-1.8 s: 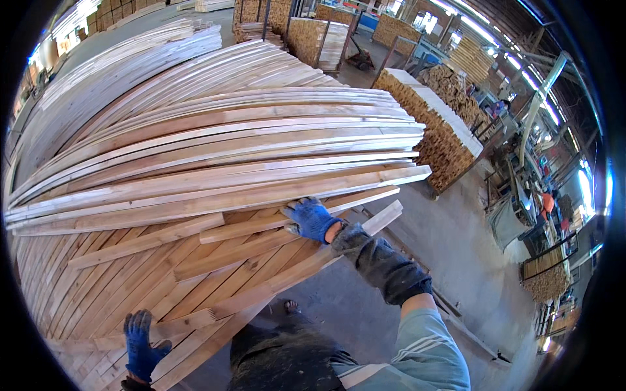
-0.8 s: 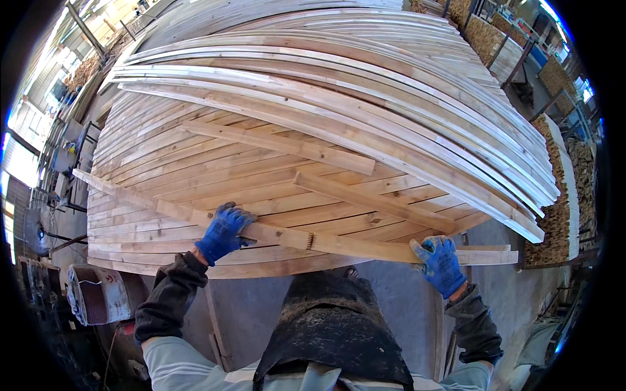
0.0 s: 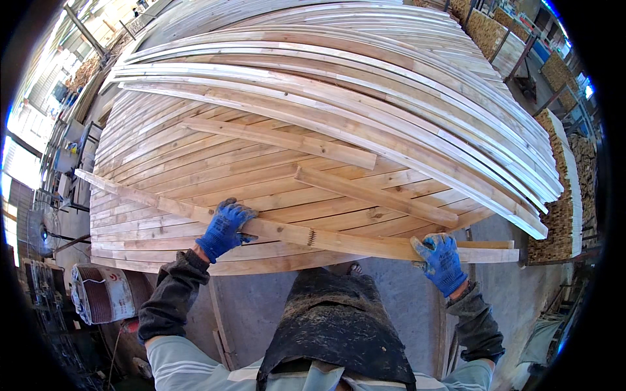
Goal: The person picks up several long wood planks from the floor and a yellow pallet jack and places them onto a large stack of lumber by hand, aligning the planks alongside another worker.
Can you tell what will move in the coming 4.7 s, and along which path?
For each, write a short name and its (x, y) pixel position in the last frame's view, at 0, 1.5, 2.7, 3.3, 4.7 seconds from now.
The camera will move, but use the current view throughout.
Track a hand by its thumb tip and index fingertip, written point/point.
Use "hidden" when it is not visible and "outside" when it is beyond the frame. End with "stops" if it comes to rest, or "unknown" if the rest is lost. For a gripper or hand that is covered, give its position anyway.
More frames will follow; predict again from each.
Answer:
medium-length pale wood plank: (416, 250) (417, 252) (412, 218) (383, 187) (363, 194)
knotty wood plank: (281, 140) (281, 140) (281, 140) (281, 140) (399, 202)
right hand: (417, 264)/(414, 241) (418, 264)/(415, 240) (403, 236)/(402, 209) (352, 200)/(351, 178) (416, 220)/(413, 195)

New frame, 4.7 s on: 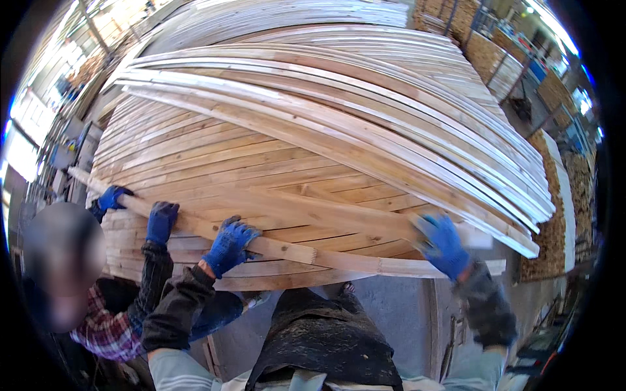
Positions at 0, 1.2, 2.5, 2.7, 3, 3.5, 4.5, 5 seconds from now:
medium-length pale wood plank: (357, 217) (357, 217) (357, 217) (357, 217) (371, 214) (379, 188) (351, 181) (351, 181)
short brownish wood plank: (367, 213) (367, 213) (367, 213) (367, 213) (367, 213) (367, 213) (351, 216) (198, 241)
knotty wood plank: (401, 227) (415, 270) (421, 271) (419, 269) (409, 268) stops
left hand: (260, 256)/(261, 233) (262, 255)/(262, 232) (257, 256)/(257, 233) (259, 256)/(258, 232) (265, 257)/(265, 231) (230, 239)/(215, 208) (162, 193)/(149, 198) (163, 192)/(148, 200)
right hand: (416, 245)/(415, 221) (383, 283)/(382, 257) (407, 287)/(419, 253) (409, 279)/(417, 244) (394, 238)/(397, 212) (396, 211)/(403, 193) (411, 238)/(414, 216) (310, 248)/(300, 224)

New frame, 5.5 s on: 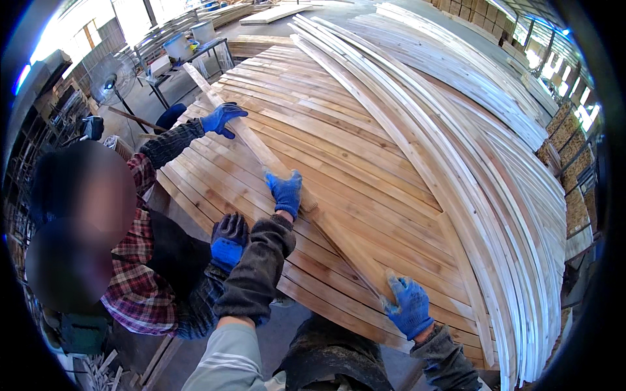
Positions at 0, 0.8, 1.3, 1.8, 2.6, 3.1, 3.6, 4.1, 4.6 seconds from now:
short brownish wood plank: (377, 277) (371, 273) (371, 273) (370, 272) (365, 271) (368, 271) (364, 272) (390, 281) (410, 269)
left hand: (296, 171)/(269, 166) (297, 173)/(269, 168) (295, 173)/(266, 168) (294, 175)/(265, 170) (295, 175)/(266, 172) (295, 174)/(266, 172) (295, 174)/(267, 171) (280, 173)/(274, 168) (275, 182)/(263, 172)
right hand: (384, 300)/(391, 273) (380, 298)/(386, 270) (380, 297)/(386, 271) (381, 298)/(387, 271) (377, 304)/(384, 278) (379, 303)/(386, 277) (376, 304)/(383, 279) (392, 292)/(390, 267) (409, 296)/(419, 275)

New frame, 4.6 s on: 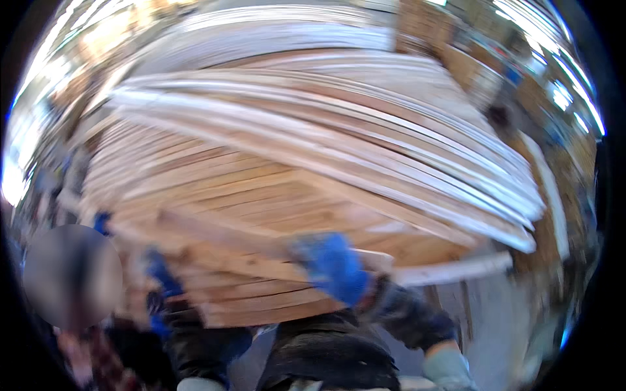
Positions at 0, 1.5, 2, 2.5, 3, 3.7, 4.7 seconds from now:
medium-length pale wood plank: (389, 207) (389, 207) (389, 207) (389, 207) (389, 207) (389, 207) (399, 219)
short brownish wood plank: (279, 246) (312, 266) (294, 274) (294, 276) (294, 277) (286, 283) (335, 281)
light finger-jointed wood plank: (122, 232) (119, 225) (123, 221) (126, 221) (126, 219) (129, 218) (145, 234)
left hand: (159, 245)/(150, 243) (240, 265)/(241, 260) (172, 229)/(164, 220) (174, 229)/(174, 229) (176, 229)/(177, 234) (180, 233)/(179, 234) (182, 247)/(178, 235)
right hand: (304, 266)/(293, 245) (339, 293)/(320, 262) (311, 290)/(289, 263) (312, 287)/(288, 262) (312, 288)/(287, 263) (302, 291)/(287, 270) (396, 230)/(399, 211)

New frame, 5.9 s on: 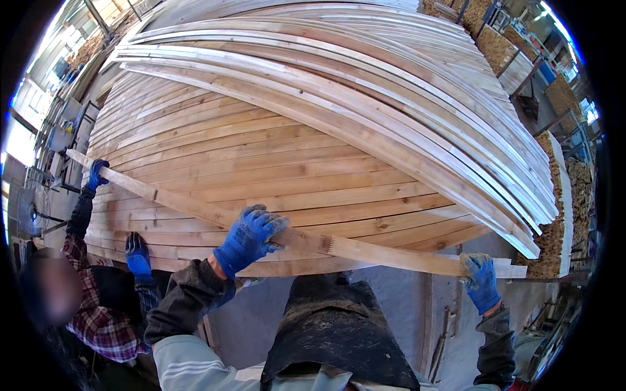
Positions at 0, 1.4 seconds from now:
light finger-jointed wood plank: (186, 204) (168, 215)
right hand: (464, 279)/(463, 258) (440, 272)/(440, 248)

